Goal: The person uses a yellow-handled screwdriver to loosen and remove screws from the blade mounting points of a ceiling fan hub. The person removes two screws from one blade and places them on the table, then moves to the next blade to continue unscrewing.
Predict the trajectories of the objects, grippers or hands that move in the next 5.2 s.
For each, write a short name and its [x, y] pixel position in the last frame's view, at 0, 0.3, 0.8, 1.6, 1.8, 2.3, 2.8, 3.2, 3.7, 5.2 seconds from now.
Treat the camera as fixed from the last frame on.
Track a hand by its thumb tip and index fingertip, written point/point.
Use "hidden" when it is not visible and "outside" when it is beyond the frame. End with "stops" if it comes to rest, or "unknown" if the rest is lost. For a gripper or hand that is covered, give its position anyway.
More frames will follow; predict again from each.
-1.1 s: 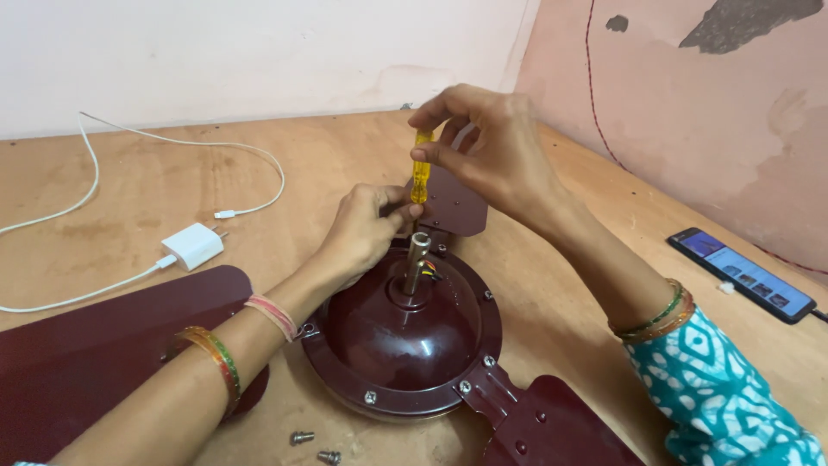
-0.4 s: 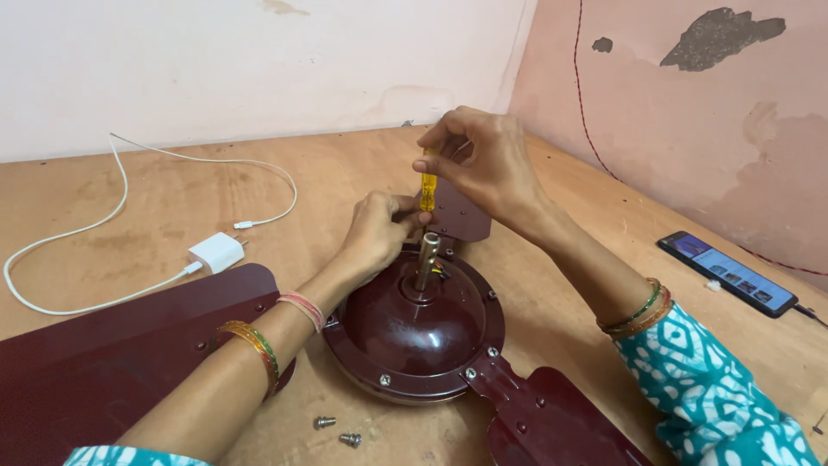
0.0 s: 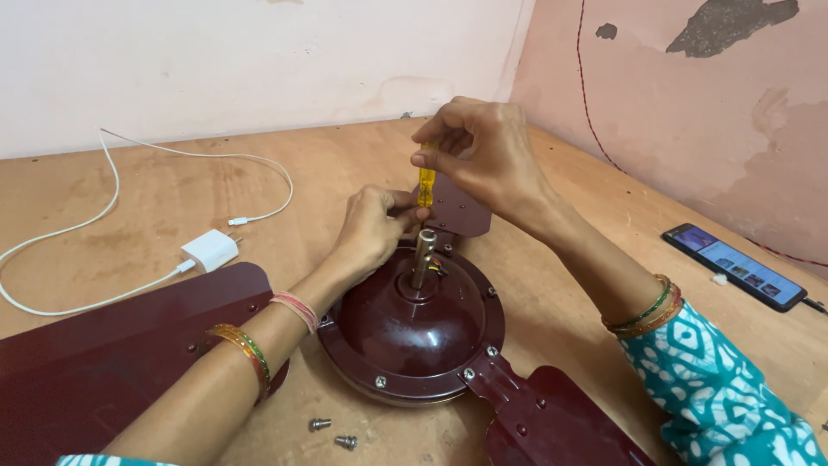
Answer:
right hand: [416, 156]/[423, 138] [419, 156]/[423, 142] [425, 165]/[423, 147] [424, 159]/[426, 144] [430, 160]/[427, 144] [460, 162]/[418, 141] [430, 149]/[440, 138] [443, 143]/[441, 135] [437, 148]/[444, 139] [432, 200]/[435, 198]

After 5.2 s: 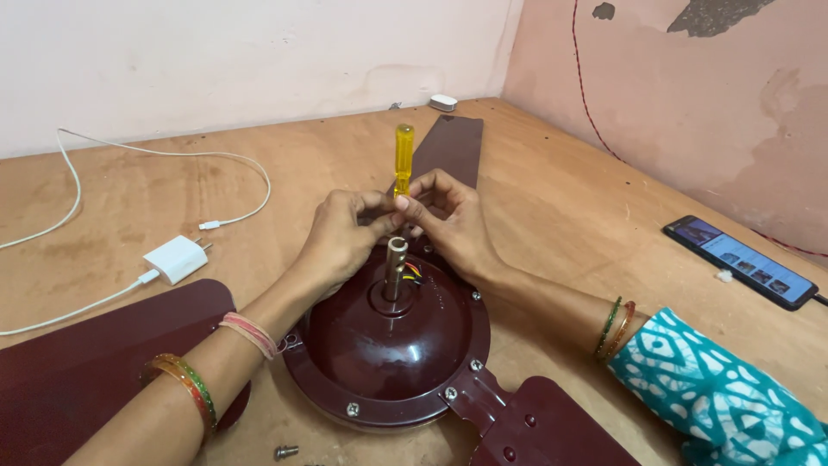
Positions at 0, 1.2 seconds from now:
right hand: [403, 202]/[408, 199] [414, 187]/[404, 195]

